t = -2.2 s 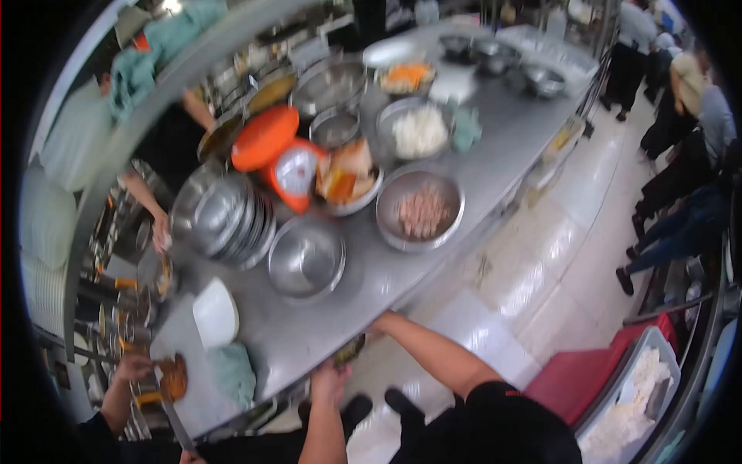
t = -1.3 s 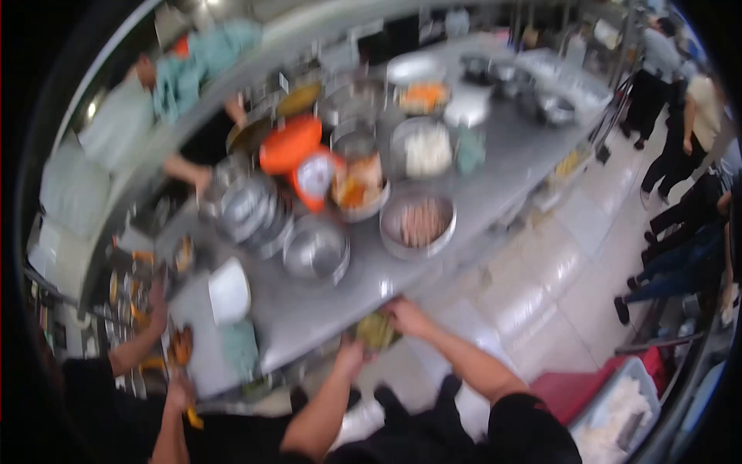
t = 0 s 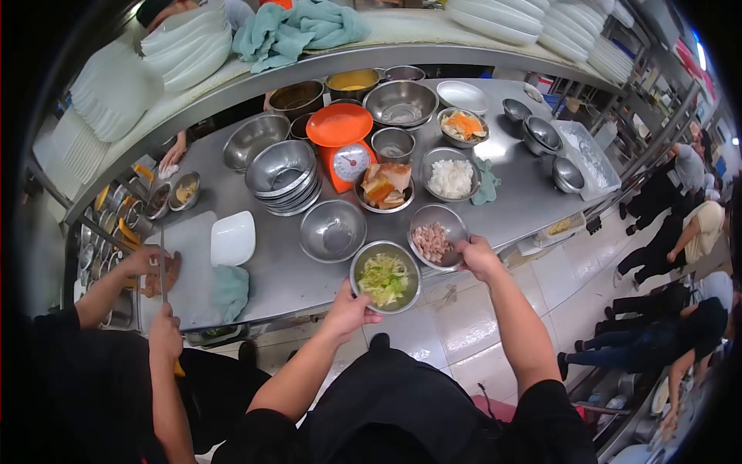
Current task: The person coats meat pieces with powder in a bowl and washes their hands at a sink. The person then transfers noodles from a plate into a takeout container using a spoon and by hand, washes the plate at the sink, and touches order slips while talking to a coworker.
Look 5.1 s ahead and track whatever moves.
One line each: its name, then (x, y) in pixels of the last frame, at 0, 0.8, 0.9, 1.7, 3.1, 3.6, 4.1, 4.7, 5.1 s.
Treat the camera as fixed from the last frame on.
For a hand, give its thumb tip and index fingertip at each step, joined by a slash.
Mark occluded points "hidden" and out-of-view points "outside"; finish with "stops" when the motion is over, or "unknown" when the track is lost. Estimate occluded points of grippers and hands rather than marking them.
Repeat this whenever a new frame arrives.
steel bowl of shredded green vegetables: (385, 277) (429, 248) (429, 248) (429, 248) (431, 243) (494, 217) hidden hidden hidden
steel bowl of diced meat: (438, 238) (434, 216) (434, 216) (434, 216) (434, 216) (502, 200) (493, 156) stops
small steel mixing bowl: (516, 110) (516, 110) (516, 110) (514, 111) (539, 159) (539, 159) (539, 159) (592, 160) (643, 185)
green cleaning cloth: (485, 182) (485, 182) (485, 182) (485, 182) (485, 175) (494, 165) (529, 169) (577, 163) (599, 161)
left hand: (371, 297)/(365, 278) (464, 292)/(454, 279) (526, 287)/(528, 260) (518, 112)/(515, 123) (439, 232)/(417, 252) (504, 217)/(493, 211) (529, 186)/(520, 193) (580, 167)/(574, 163) (635, 191)/(628, 186)
right hand: (454, 240)/(455, 242) (522, 262)/(522, 254) (548, 288)/(545, 273) (603, 258)/(605, 259) (508, 188)/(494, 178) (511, 170)/(501, 160) (550, 193)/(545, 187) (641, 155)/(640, 153) (620, 147)/(618, 145)

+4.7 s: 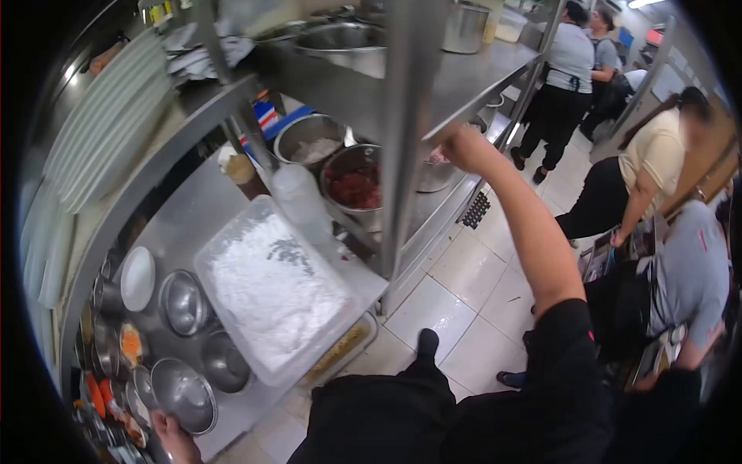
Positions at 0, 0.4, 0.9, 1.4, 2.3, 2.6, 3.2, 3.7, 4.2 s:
small steel mixing bowl: (183, 396) (409, 306) (455, 198) (450, 201) (447, 202) (453, 201) (446, 207) stops
raw meat pieces: hidden hidden (446, 201) (443, 210) (438, 212) (441, 207) (436, 213) (440, 207) (441, 209)
left hand: (174, 416)/(172, 407) (377, 339)/(369, 315) (442, 220)/(420, 209) (436, 226)/(414, 215) (435, 227)/(412, 219) (441, 226)/(419, 215) (435, 233)/(414, 223) (441, 225)/(417, 215) (436, 230)/(410, 218)
right hand: (440, 152)/(440, 146) (403, 147)/(400, 141) (449, 153)/(436, 156) (436, 153)/(424, 144) (435, 121)/(427, 109) (421, 128)/(416, 114) (441, 137)/(425, 127) (442, 140)/(428, 137) (428, 138)/(418, 131)

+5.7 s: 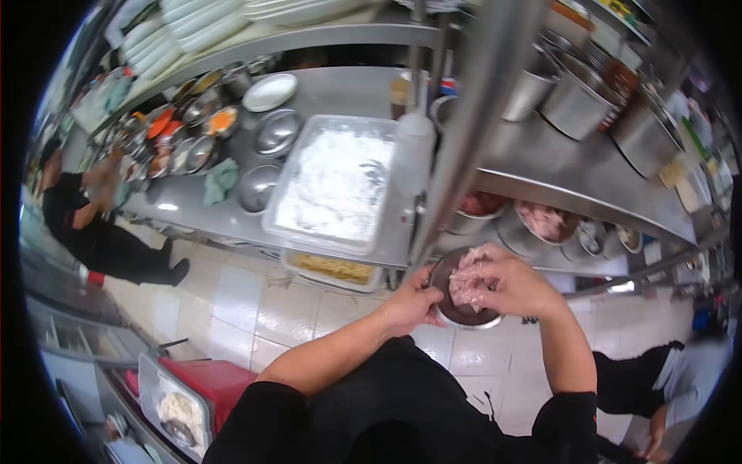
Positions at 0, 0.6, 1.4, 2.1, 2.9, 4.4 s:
small steel mixing bowl: (468, 289) (230, 276) (216, 219) (136, 263) (161, 215) (95, 353)
raw meat pieces: (470, 283) (231, 273) (209, 229) (137, 264) (161, 218) (94, 355)
left hand: (441, 295)/(443, 269) (212, 291)/(213, 268) (199, 236)/(200, 217) (132, 277)/(128, 267) (151, 226)/(154, 210) (98, 358)/(97, 363)
right hand: (470, 297)/(461, 278) (303, 206)/(318, 195) (208, 222)/(198, 211) (142, 276)/(139, 269) (160, 222)/(158, 207) (94, 350)/(90, 355)

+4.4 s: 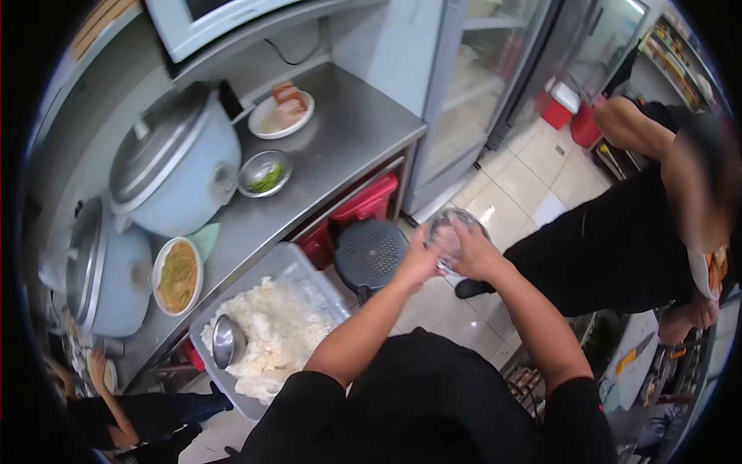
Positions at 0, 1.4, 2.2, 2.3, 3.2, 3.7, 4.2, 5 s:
small steel mixing bowl: (453, 241) (598, 142) (677, 219) (680, 232) hidden hidden hidden hidden
raw meat pieces: (448, 240) (596, 142) (677, 219) (680, 232) hidden hidden hidden hidden
left hand: (437, 248)/(433, 224) (599, 127)/(598, 128) (641, 121)/(640, 122) (638, 118)/(636, 119) (649, 115)/(651, 114) (644, 112)/(645, 111) (650, 113)/(650, 118) (647, 115)/(648, 119)
right hand: (454, 265)/(455, 224) (616, 145)/(613, 149) (682, 204)/(679, 205) (685, 212)/(684, 212) (654, 125)/(654, 128) (651, 117)/(651, 118) (643, 117)/(644, 120) (644, 118)/(643, 118)

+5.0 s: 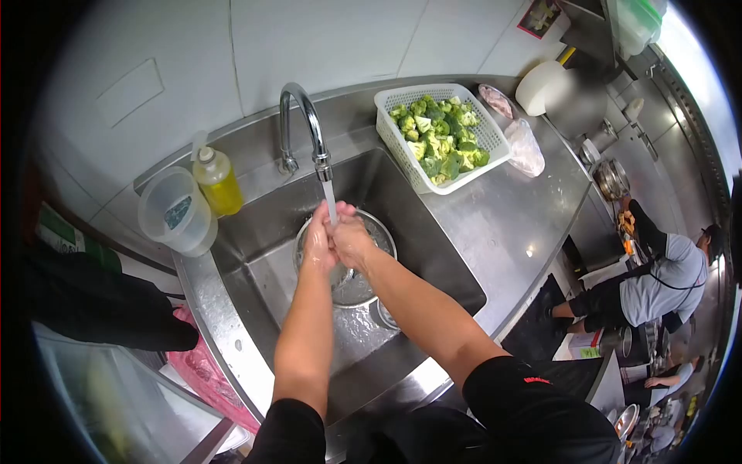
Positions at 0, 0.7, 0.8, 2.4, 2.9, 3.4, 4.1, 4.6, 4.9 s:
left hand: (326, 204)/(342, 204) (321, 198)/(337, 205) (325, 203)/(328, 206) (503, 418)/(512, 400) outside outside unknown
right hand: (327, 222)/(320, 220) (315, 224)/(312, 231) (317, 220)/(316, 223) outside outside unknown

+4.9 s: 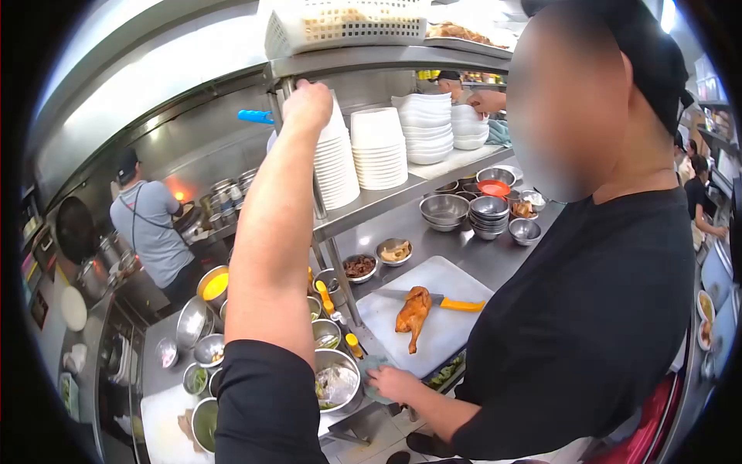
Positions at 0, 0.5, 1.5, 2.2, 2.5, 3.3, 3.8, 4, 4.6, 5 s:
white paper takeout container: (323, 108) (334, 106) (267, 82) (276, 306) (253, 301) (255, 319) stops
white paper takeout container: hidden (335, 132) (360, 119) (341, 313) (351, 267) (272, 238) (238, 140) (276, 95) (350, 116) (316, 129)
left hand: (319, 96)/(316, 93) (335, 90)/(329, 86) (264, 86)/(257, 78) (250, 327)/(254, 329) (233, 325)/(233, 323) (279, 279)/(218, 228) (226, 169)/(196, 127) (275, 120)/(240, 73) (343, 106)/(336, 87) (271, 314)/(274, 284)
right hand: (456, 433)/(458, 423) (402, 456)/(402, 453) (318, 139)/(369, 111) (367, 265)/(336, 278) (398, 244)/(358, 250) (320, 210)/(296, 226) (307, 119)/(345, 97) (319, 124)/(378, 96) (321, 154)/(382, 115) (322, 158)/(364, 134)

